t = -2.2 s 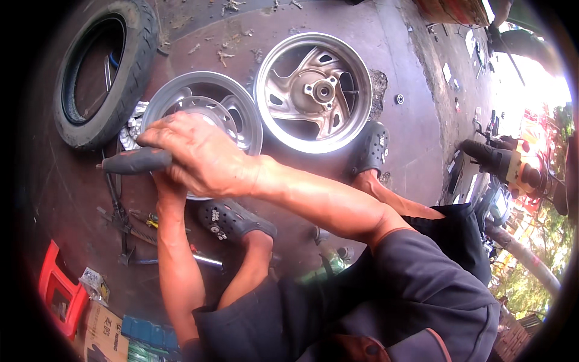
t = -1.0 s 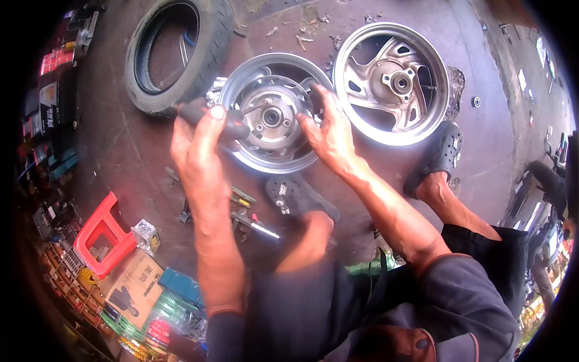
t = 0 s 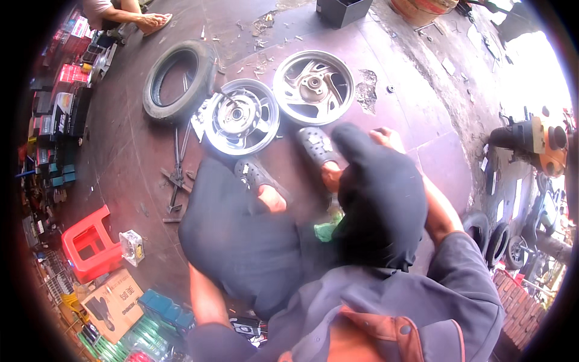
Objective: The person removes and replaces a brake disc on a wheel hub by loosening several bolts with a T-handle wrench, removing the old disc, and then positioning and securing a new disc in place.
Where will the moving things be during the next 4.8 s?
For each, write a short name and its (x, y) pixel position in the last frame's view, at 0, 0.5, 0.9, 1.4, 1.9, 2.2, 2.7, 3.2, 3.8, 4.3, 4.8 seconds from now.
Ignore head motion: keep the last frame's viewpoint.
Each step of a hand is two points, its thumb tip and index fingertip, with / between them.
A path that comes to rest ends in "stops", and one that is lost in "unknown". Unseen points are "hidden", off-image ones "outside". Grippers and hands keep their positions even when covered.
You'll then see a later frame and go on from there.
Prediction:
left hand: (207, 209)/(205, 208) (212, 183)/(209, 178) (220, 172)/(219, 170) (229, 163)/(223, 156) (251, 140)/(245, 132) (242, 133)/(237, 126) (222, 132)/(219, 130) (224, 129)/(224, 128) (237, 126)/(234, 120) (248, 123)/(244, 116) (242, 126)/(237, 116)
right hand: (369, 133)/(371, 129) (338, 109)/(335, 115) (369, 104)/(368, 97) (351, 106)/(351, 104) (250, 126)/(252, 131) (258, 122)/(261, 129) (258, 112)/(260, 114) (260, 117)/(259, 117) (262, 116)/(260, 117) (261, 116)/(258, 116) (277, 107)/(277, 110)

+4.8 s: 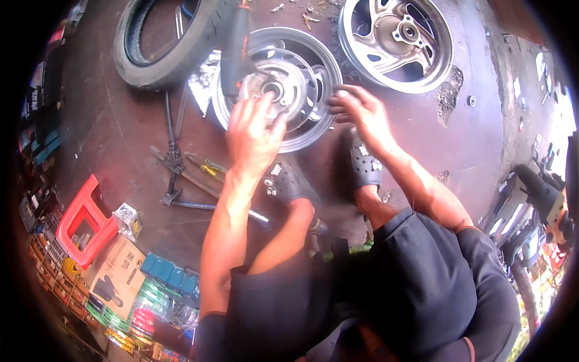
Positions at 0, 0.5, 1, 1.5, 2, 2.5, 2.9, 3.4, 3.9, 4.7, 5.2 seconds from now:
left hand: (279, 112)/(273, 95) (288, 152)/(283, 144) (316, 163)/(312, 145) (258, 103)/(249, 89) (262, 101)/(256, 93) (265, 100)/(262, 86) (262, 100)/(253, 87) (267, 100)/(258, 90) (268, 101)/(261, 93) (263, 100)/(262, 91) (263, 99)/(257, 89)
right hand: (342, 92)/(337, 87) (340, 133)/(340, 118) (335, 163)/(329, 150) (306, 87)/(312, 51) (300, 80)/(311, 67) (304, 84)/(303, 78) (305, 84)/(304, 78) (304, 84)/(308, 78) (303, 85)/(305, 78) (299, 109)/(289, 88) (298, 104)/(294, 92)

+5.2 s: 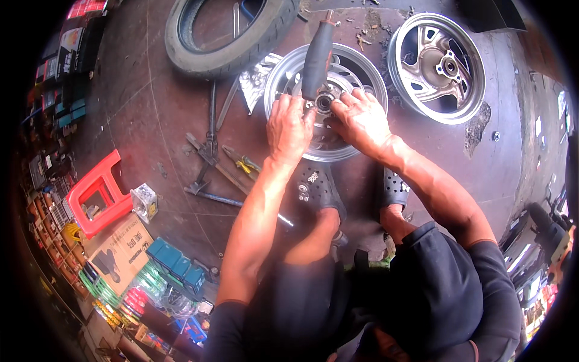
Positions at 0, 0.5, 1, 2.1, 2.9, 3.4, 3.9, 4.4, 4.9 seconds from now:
black T-handle wrench: (317, 62) (317, 62) (317, 62) (319, 70) (319, 80) (289, 105) (298, 91) (334, 83) (317, 96)
silver wheel rim with brake disc: (326, 102) (326, 102) (326, 102) (326, 102) (324, 100) (331, 99) (337, 94) stops
left hand: (310, 109)/(306, 99) (310, 109)/(307, 100) (309, 110)/(304, 100) (331, 91)/(334, 71) (275, 102)/(261, 90) (284, 118)/(267, 113) (292, 118)/(286, 118) stops
right hand: (340, 119)/(338, 108) (341, 117)/(338, 106) (344, 120)/(338, 106) (334, 95)/(327, 75) (331, 74)/(304, 36) (346, 101)/(305, 80) (349, 78)/(300, 53) (342, 62)/(348, 49) (374, 86)/(325, 82)

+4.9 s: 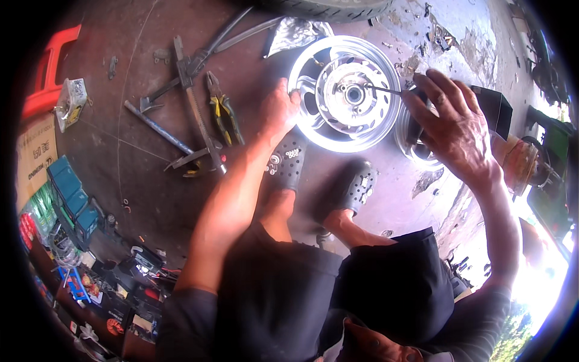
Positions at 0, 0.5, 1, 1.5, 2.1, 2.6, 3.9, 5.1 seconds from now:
black T-handle wrench: (412, 96) (425, 91) (415, 99) (407, 90) (414, 77) (409, 60) (422, 131) (403, 141)
left hand: (297, 88)/(286, 80) (297, 88)/(285, 80) (295, 87)/(283, 78) (296, 86)/(283, 76) (296, 87)/(285, 79) (295, 86)/(284, 81) (295, 86)/(284, 80) (362, 128)/(361, 108)
right hand: (425, 115)/(412, 90) (446, 74)/(442, 57) (413, 88)/(421, 59) (429, 101)/(411, 79) (434, 95)/(411, 74) (427, 87)/(411, 70) (423, 135)/(418, 129) (415, 110)/(393, 111)

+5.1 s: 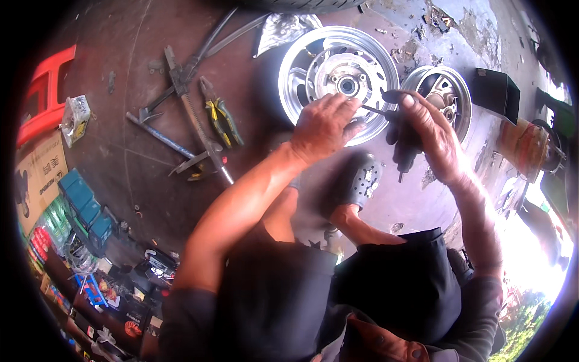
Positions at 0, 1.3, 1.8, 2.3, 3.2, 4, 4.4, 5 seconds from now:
black T-handle wrench: (403, 131) (391, 113) (370, 101) (371, 105) (390, 119) (428, 115) (453, 118) (453, 118)
silver wheel rim with brake disc: (339, 86) (344, 88) (358, 85) (342, 90) (331, 96) (330, 96) (331, 93) (336, 98)
left hand: (360, 119)/(357, 99) (346, 102)/(346, 98) (330, 102)/(335, 82) (354, 125)/(350, 83) (373, 113)/(347, 82) (364, 104)/(409, 92) (351, 153)/(347, 138) (390, 121)/(387, 65)
right hand: (410, 97)/(390, 99) (404, 119)/(407, 74) (410, 92)/(422, 76) (385, 109)/(393, 98) (366, 129)/(376, 116) (365, 128)/(374, 117) (374, 126)/(376, 116) (361, 128)/(382, 119)

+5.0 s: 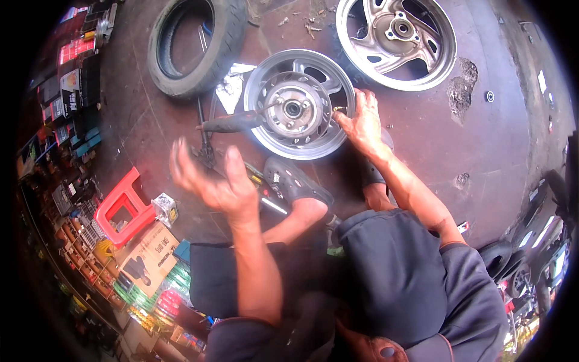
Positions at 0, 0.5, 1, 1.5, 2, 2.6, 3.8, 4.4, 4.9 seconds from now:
black T-handle wrench: (232, 123) (231, 118) (219, 129) stops
silver wheel rim with brake disc: (298, 105) (296, 105) (299, 103) (299, 103) (295, 104) (294, 103) (290, 107) (294, 111) (292, 117)
left hand: (239, 145)/(190, 137) (252, 121)/(225, 99) (339, 155)/(335, 142) (359, 143)/(345, 115) (353, 138)/(342, 111) (332, 140)/(327, 133) (331, 143)/(336, 130) (336, 146)/(341, 140) (315, 136)/(319, 137)
right hand: (338, 112)/(355, 87) (336, 105)/(355, 90) (345, 99)/(355, 94) (343, 102)/(352, 96) (347, 107)/(347, 94) (349, 107)/(346, 96) (335, 144)/(337, 122) (331, 141)/(323, 138) (346, 131)/(344, 118)

